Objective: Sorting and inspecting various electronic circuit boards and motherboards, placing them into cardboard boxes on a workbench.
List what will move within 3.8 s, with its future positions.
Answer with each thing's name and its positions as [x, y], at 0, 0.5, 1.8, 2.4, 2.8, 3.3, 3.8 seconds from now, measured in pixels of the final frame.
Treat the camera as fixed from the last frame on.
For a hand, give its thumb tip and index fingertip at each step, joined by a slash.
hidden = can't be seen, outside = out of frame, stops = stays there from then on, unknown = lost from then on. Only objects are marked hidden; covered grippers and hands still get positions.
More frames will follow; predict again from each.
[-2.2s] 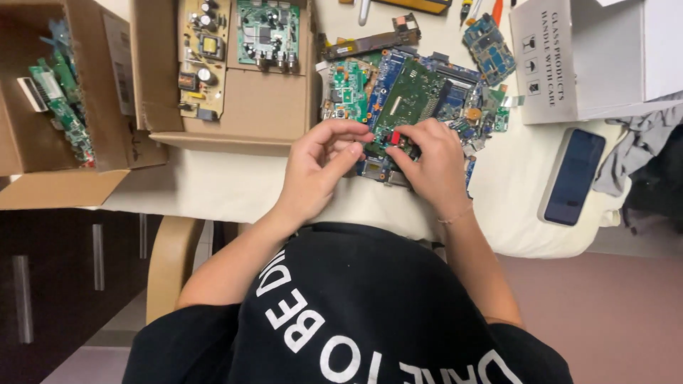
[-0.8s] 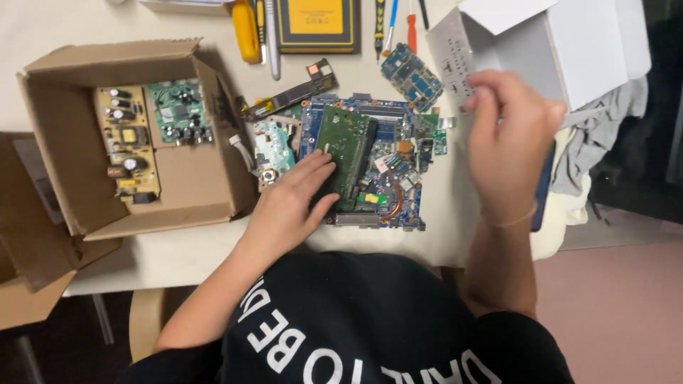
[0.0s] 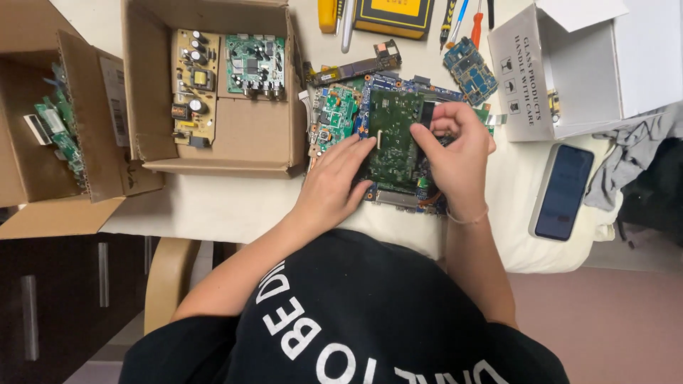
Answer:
large green board with black slot connector: [398, 137] [329, 150] [254, 109] stops
green board with orange components: [334, 117] [334, 117] [374, 107] [187, 155] [72, 133] [77, 136] [77, 136]
left hand: [367, 180]/[374, 139] [296, 171]/[295, 151] [299, 161]/[292, 138] [157, 200]/[159, 193] [51, 160]/[41, 173] [275, 176]/[263, 158] [301, 192]/[301, 177]
right hand: [413, 126]/[432, 116] [393, 157]/[417, 115] [377, 122]/[385, 129] [269, 177]/[274, 164] [353, 129]/[355, 128] [322, 154]/[337, 127] [335, 144]/[340, 133]

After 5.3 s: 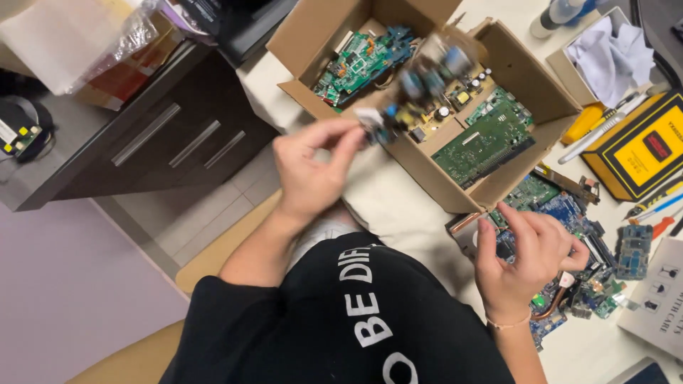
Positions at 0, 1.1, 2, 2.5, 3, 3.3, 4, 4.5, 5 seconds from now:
tan power board with white cable: [425, 85] [370, 50] hidden hidden hidden hidden hidden hidden hidden
small green board with metal ports: hidden hidden [612, 303] [623, 311] outside hidden hidden hidden hidden
small green board with yellow and blue components: hidden hidden hidden hidden hidden hidden [589, 297] [589, 299] [615, 329]
left hand: [362, 129]/[364, 125] [349, 43]/[333, 50] [551, 284]/[562, 275] [610, 292]/[601, 296] [629, 303]/[633, 300] [618, 286]/[618, 283] [566, 272]/[572, 264] [567, 280]/[575, 276] [607, 310]/[619, 303]
right hand: [484, 214]/[498, 208] [466, 233]/[470, 228] [596, 307]/[630, 315] [613, 319]/[648, 321] outside outside [571, 302]/[575, 314] [576, 302]/[581, 309] [624, 337]/[615, 329]

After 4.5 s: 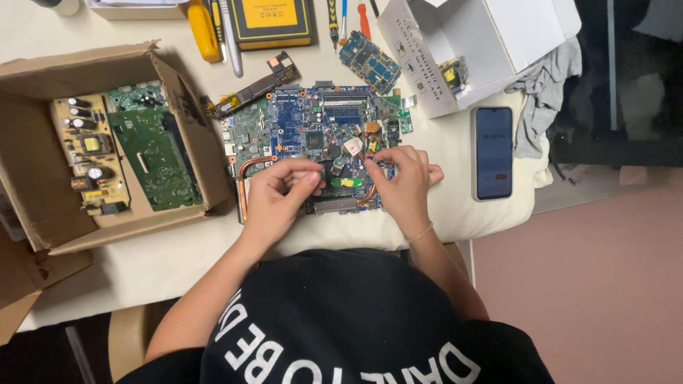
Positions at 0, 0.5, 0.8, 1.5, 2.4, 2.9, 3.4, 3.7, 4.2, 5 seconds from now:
small green board with yellow and blue components: [372, 148] [370, 179] [362, 186] [467, 58] hidden hidden hidden hidden hidden hidden
narrow green board with orange and red parts: [371, 128] [371, 128] [371, 128] [371, 128] [363, 141] [338, 157] [456, 66] hidden hidden hidden
small black circuit board: [393, 131] [393, 131] [393, 131] [393, 131] [393, 131] [393, 131] [393, 131] [393, 131] [398, 129] [337, 165]
left hand: [319, 177]/[322, 165] [342, 180]/[345, 163] [334, 181]/[337, 179] [317, 177]/[294, 143] [335, 170]/[329, 150] [315, 169]/[320, 170] [312, 172]/[318, 166] [297, 173]/[307, 169] [309, 175]/[314, 167] [316, 170]/[320, 152]
right hand: [366, 163]/[376, 162] [384, 174]/[376, 175] [381, 183]/[374, 181] [466, 67]/[467, 59] [361, 144]/[373, 140] [341, 165]/[352, 159] [451, 74]/[462, 78] [440, 64]/[459, 65] [405, 148]/[406, 153] [358, 165]/[355, 165]

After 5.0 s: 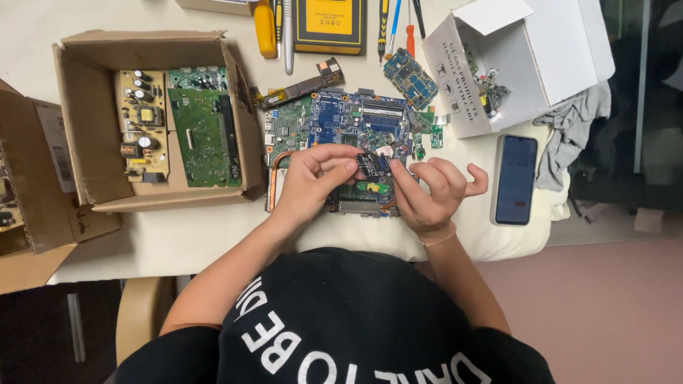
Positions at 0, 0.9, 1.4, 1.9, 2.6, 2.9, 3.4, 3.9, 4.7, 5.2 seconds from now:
small black circuit board: [372, 165] [495, 96] [495, 96] hidden hidden hidden hidden hidden hidden hidden
small green board with white markings: [437, 135] [437, 135] [430, 142] [374, 177] hidden hidden hidden hidden hidden hidden
small green strip board with ribbon tab: [418, 147] [418, 147] [418, 147] [418, 147] [418, 147] [418, 147] [394, 153] [374, 178] hidden hidden
left hand: [355, 166]/[360, 150] [334, 160]/[342, 156] [357, 169]/[358, 148] [362, 167]/[368, 162] [352, 172]/[359, 164] [348, 169]/[354, 160] [359, 177]/[358, 154] [347, 166]/[348, 167] [339, 171]/[344, 158] [341, 171]/[345, 157]
right hand: [395, 167]/[393, 166] [447, 134]/[458, 134] [430, 149]/[439, 138] [387, 174]/[382, 188] [501, 103]/[507, 86] [431, 138]/[441, 135] [392, 163]/[398, 159] [372, 185]/[380, 170] [466, 112]/[475, 102] [393, 140]/[394, 139]

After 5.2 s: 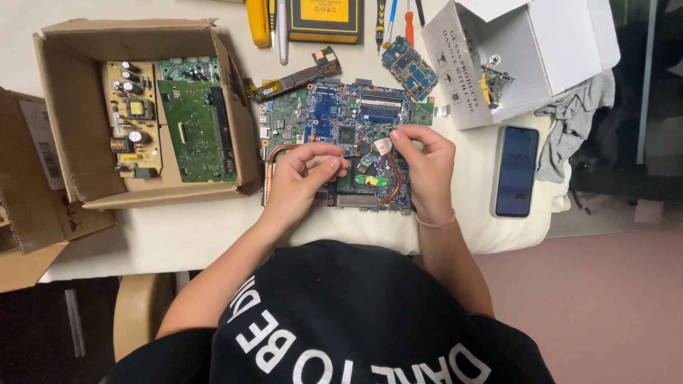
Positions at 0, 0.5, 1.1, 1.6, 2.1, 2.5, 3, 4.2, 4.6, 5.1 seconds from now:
tiny circuit board piece: [392, 134] [374, 161] hidden hidden hidden hidden hidden hidden hidden hidden
tiny dark circuit module: hidden hidden hidden [376, 131] [421, 125] hidden hidden hidden hidden hidden
left hand: [339, 164]/[343, 149] [363, 163]/[370, 154] [343, 159]/[343, 144] [339, 160]/[339, 145] [345, 163]/[347, 148] [346, 162]/[350, 149] [333, 159]/[335, 146] [329, 166]/[331, 155] [316, 171]/[320, 163] [312, 190]/[316, 183]
right hand: [392, 131]/[394, 130] [376, 161]/[378, 154] [423, 112]/[434, 103] [382, 136]/[385, 136] [421, 129]/[424, 137] [494, 94]/[481, 97] [391, 154]/[401, 147] [447, 124]/[435, 120] [342, 92]/[338, 72] [283, 86]/[283, 82]

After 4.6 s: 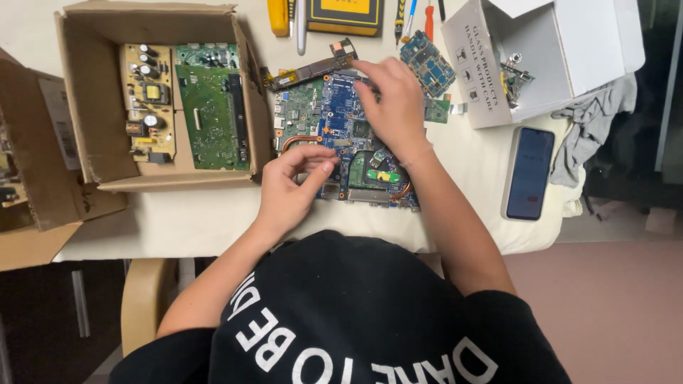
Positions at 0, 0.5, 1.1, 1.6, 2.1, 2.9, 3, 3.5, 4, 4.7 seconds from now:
long narrow black circuit board: [312, 69] [302, 71] [347, 46] [326, 107] [131, 172] outside outside outside outside hidden
blue phone circuit board: [428, 64] [428, 64] [428, 64] [428, 64] [428, 64] [428, 64] [423, 64] [422, 54] [398, 105] [16, 173]
left hand: [331, 164]/[334, 156] [325, 183]/[329, 176] [311, 178]/[315, 165] [285, 172]/[263, 142] [149, 215]/[138, 199] outside [47, 211]/[24, 199] [271, 198]/[273, 199] [328, 140]/[344, 124] outside
right hand: [358, 85]/[355, 65] [299, 78]/[299, 74] [359, 42]/[359, 40] [343, 108]/[337, 104] [272, 153]/[265, 133] [370, 121]/[371, 104] [406, 95]/[411, 72] [406, 74]/[422, 25] [406, 145]/[414, 56] [277, 241]/[252, 159]

